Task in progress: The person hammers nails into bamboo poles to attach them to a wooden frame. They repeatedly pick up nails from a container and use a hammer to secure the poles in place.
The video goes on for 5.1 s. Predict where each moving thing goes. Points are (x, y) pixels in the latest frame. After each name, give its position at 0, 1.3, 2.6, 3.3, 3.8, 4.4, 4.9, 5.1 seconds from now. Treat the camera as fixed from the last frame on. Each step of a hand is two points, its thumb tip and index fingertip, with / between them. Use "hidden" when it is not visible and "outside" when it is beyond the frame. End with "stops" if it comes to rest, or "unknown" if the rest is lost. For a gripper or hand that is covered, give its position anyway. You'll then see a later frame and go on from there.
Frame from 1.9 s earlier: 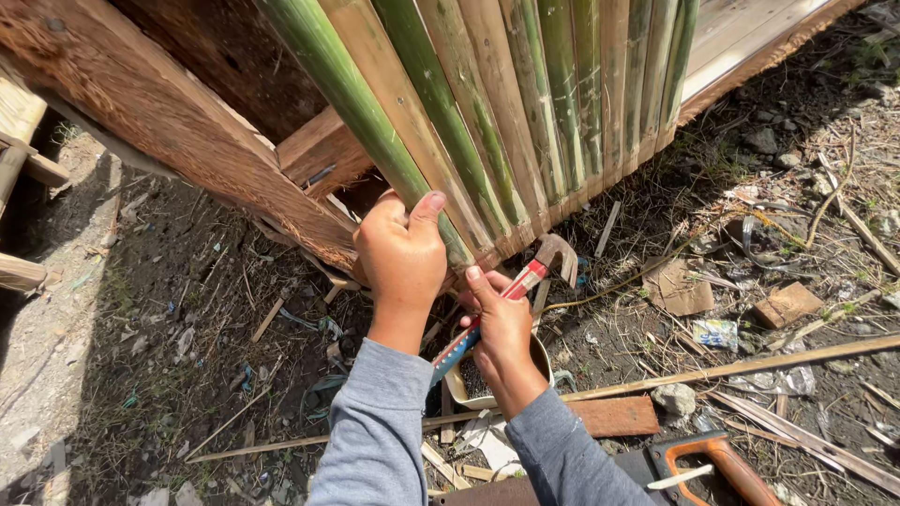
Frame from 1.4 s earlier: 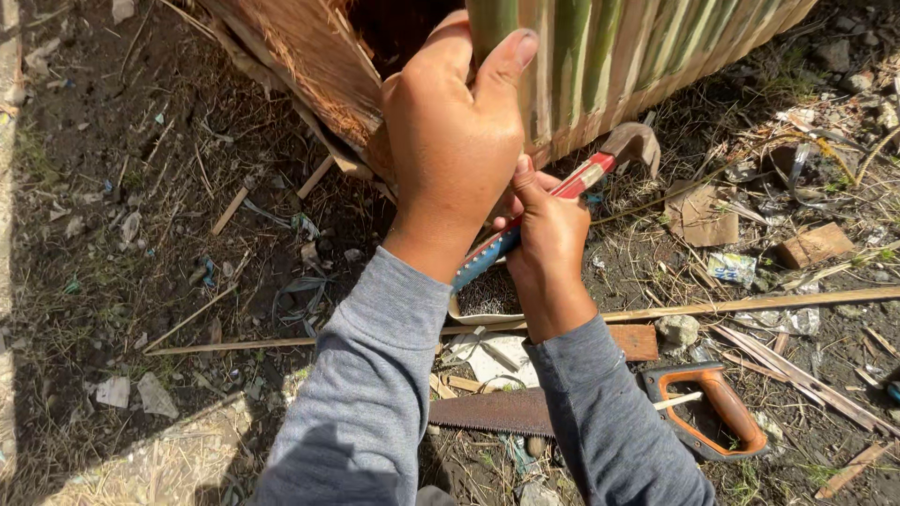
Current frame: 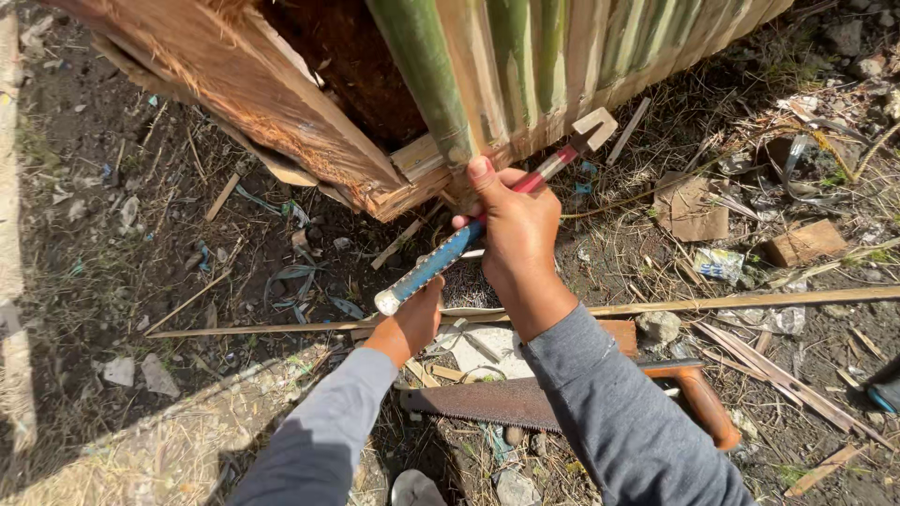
claw hammer with red and blue handle: (532, 181) (591, 277) (576, 354) (507, 296) (507, 293) (565, 378) (529, 324) (571, 421)
green bamboo slat: (426, 77) outside outside outside stops
left hand: (426, 316)/(430, 298) (561, 209)/(579, 206) (563, 198)/(566, 199) (561, 206)/(547, 186) (549, 124)/(497, 166) (543, 105)/(495, 146) stops
right hand: (480, 165)/(480, 190) (570, 275)/(585, 257) (529, 364)/(494, 353) (478, 315)/(459, 330) (480, 313)/(459, 322) (530, 416)/(478, 379) (515, 373)/(459, 342) (539, 423)/(486, 368)

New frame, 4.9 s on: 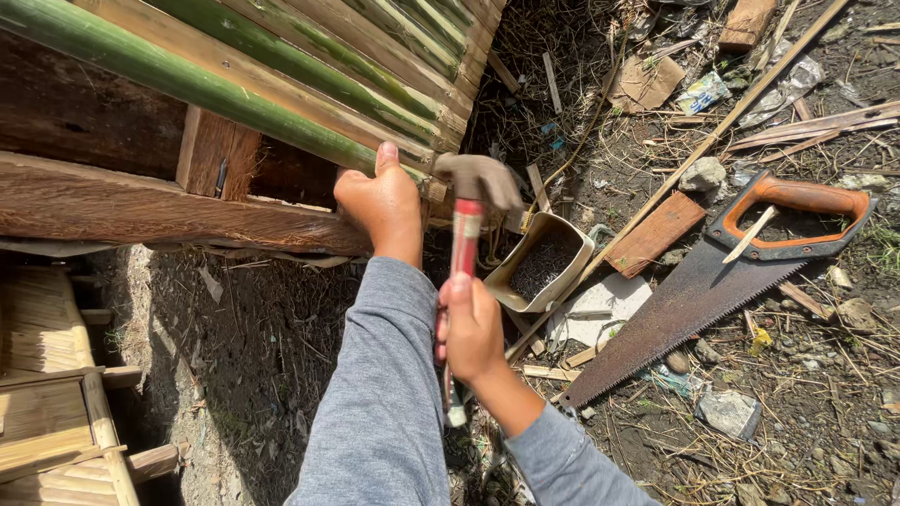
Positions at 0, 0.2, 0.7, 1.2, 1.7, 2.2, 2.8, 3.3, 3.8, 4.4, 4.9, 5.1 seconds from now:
claw hammer with red and blue handle: (464, 253) (540, 286) (459, 238) (478, 251) (534, 273) (511, 246) (589, 282) (545, 262) (396, 213) (402, 213) (373, 227) (383, 225)
small metal nail: hidden hidden hidden hidden hidden hidden hidden hidden hidden hidden (221, 98) (257, 135)
left hand: (388, 142)/(384, 183) (384, 140)/(379, 183) (388, 141)/(385, 185) (387, 145)/(386, 188) (387, 147)/(385, 190) (385, 154)/(376, 183) (523, 295)/(525, 298) (486, 292)/(482, 294) (177, 135)/(131, 110) (135, 53)/(130, 54) (225, 97)/(222, 88) (248, 132)/(248, 126)
right hand: (470, 285)/(446, 305) (508, 300)/(468, 303) (470, 282)/(451, 307) (473, 282)/(453, 303) (502, 288)/(467, 298) (512, 266)/(491, 294) (588, 315)/(584, 331) (547, 308)/(548, 315) (425, 279)/(409, 293) (422, 269)/(411, 287) (397, 277)/(395, 300) (403, 273)/(397, 293)

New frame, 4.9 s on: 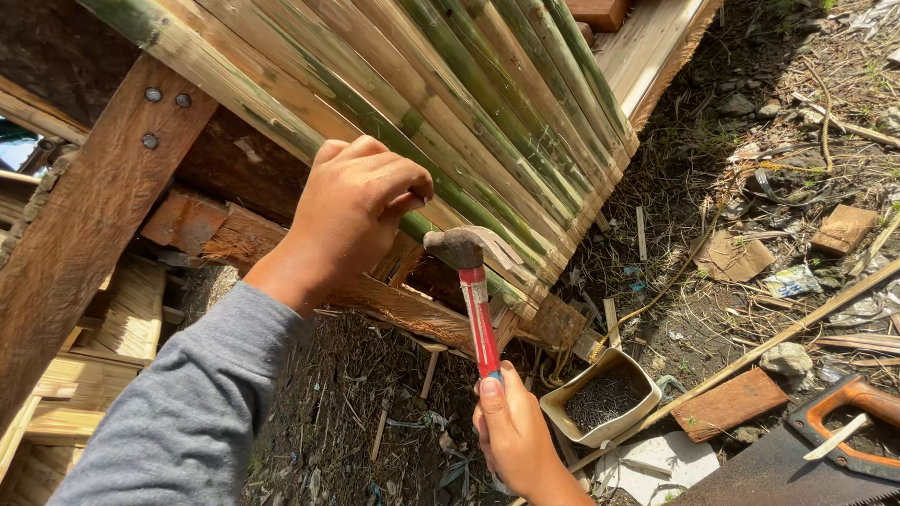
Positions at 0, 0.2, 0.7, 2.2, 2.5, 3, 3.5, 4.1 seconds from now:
claw hammer with red and blue handle: (480, 323) (486, 322) (501, 331) (504, 344) (538, 365) (604, 467) (511, 309) (499, 297)
small metal nail: (422, 200) (431, 231) (440, 230) hidden hidden hidden hidden hidden
left hand: (424, 199)/(427, 194) (425, 226)/(428, 222) (436, 226)/(431, 221) (404, 194)/(394, 206) (412, 196)/(403, 201) (411, 192)/(403, 198) (416, 199)/(410, 202) (414, 204)/(402, 222)
right hand: (491, 380)/(477, 397) (495, 376)/(477, 389) (489, 396)/(482, 402) (488, 402)/(470, 408) (504, 413)/(479, 408) (527, 465)/(498, 433) (490, 373)/(476, 389) (489, 371)/(478, 381)

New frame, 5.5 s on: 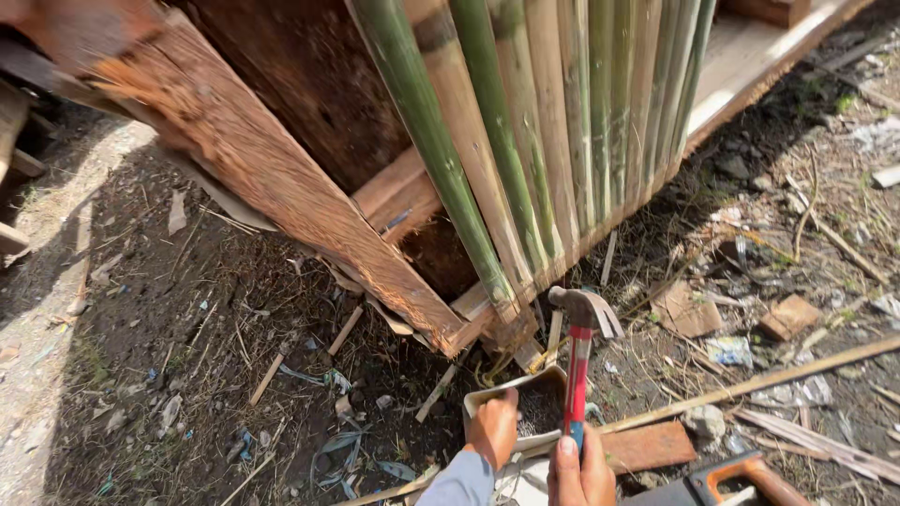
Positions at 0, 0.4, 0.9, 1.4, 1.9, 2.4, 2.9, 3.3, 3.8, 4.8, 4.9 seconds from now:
claw hammer with red and blue handle: (578, 377) (531, 271) (539, 252) (477, 134) (476, 383) (212, 329) (352, 279) (317, 209) hidden hidden outside
left hand: (513, 411)/(512, 399) (365, 270)/(364, 255) outside outside unknown
right hand: (567, 442)/(566, 429) (518, 369)/(510, 332) (431, 345)/(427, 306) (433, 262)/(420, 277) outside unknown

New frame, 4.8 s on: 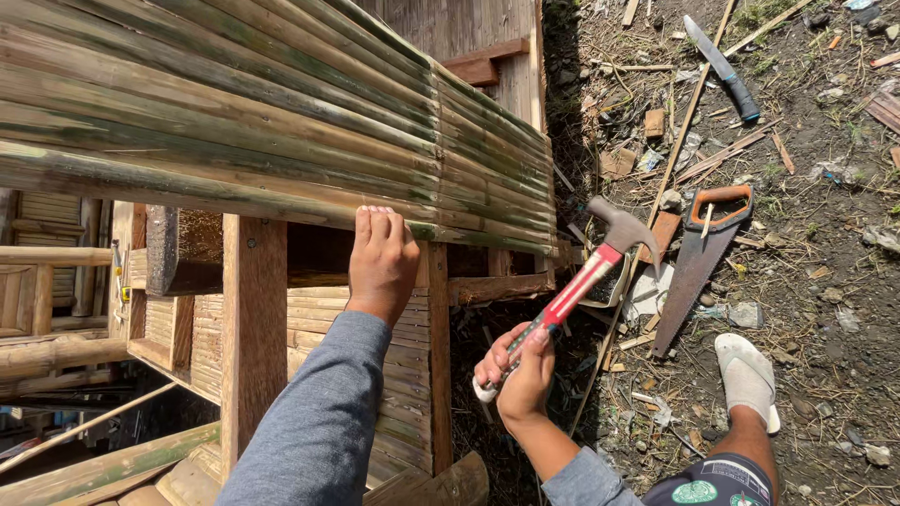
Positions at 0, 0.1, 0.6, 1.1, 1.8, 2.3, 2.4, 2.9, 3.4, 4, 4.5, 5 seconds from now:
claw hammer with red and blue handle: (579, 287) (475, 289) (564, 263) (633, 298) (637, 272) (580, 243) (548, 213) (451, 138) (430, 125) (448, 167) (439, 166) (445, 170)
left hand: (399, 236)/(390, 210) (399, 236)/(392, 211) (515, 222)/(511, 217) (568, 287)/(562, 290) (574, 289)/(573, 294) (488, 205)/(489, 187) (433, 173)/(433, 146) (341, 61)/(341, 70) (341, 51)/(348, 57) (259, 39)/(255, 31) (243, 35)/(244, 19) (303, 72)/(304, 74)
right hand: (534, 321)/(506, 334) (496, 321)/(481, 343) (562, 297)/(550, 316) (647, 315)/(656, 331) (647, 297)/(648, 314) (597, 265)/(585, 271) (559, 230)/(550, 238) (459, 168)/(449, 180) (424, 153)/(431, 186) (447, 200)/(448, 226) (437, 201)/(444, 230) (447, 211)/(447, 236)

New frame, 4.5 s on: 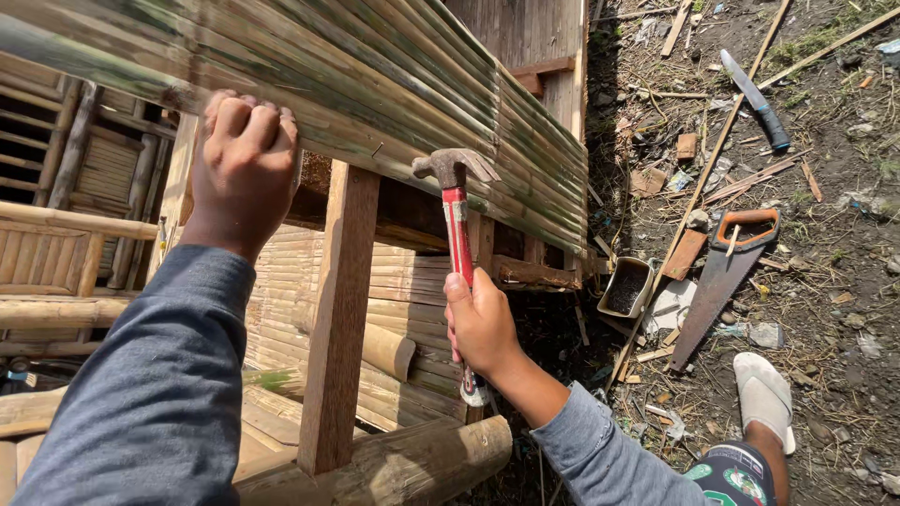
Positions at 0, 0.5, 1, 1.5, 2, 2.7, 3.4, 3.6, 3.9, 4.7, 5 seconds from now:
claw hammer with red and blue handle: (458, 242) (464, 246) (465, 225) (542, 245) (530, 249) (552, 243) (638, 301) (647, 312) (652, 302) (574, 274) (497, 252)
left hand: (294, 126)/(296, 113) (343, 149)/(343, 151) (359, 133)/(360, 115) (362, 131)/(363, 114) (367, 130)/(368, 115) (381, 123)/(382, 120) (604, 307)/(596, 309) (601, 323)/(595, 324) (597, 312)/(595, 316) (518, 236)/(523, 217) (407, 162)/(405, 151)
right hand: (453, 277)/(458, 300) (462, 286)/(460, 307) (465, 276)/(461, 300) (507, 259)/(489, 270) (513, 281)/(498, 289) (554, 276)/(546, 292) (636, 310)/(633, 321) (642, 319)/(639, 330) (647, 309)/(644, 320) (582, 290)/(578, 288) (506, 272)/(494, 270)

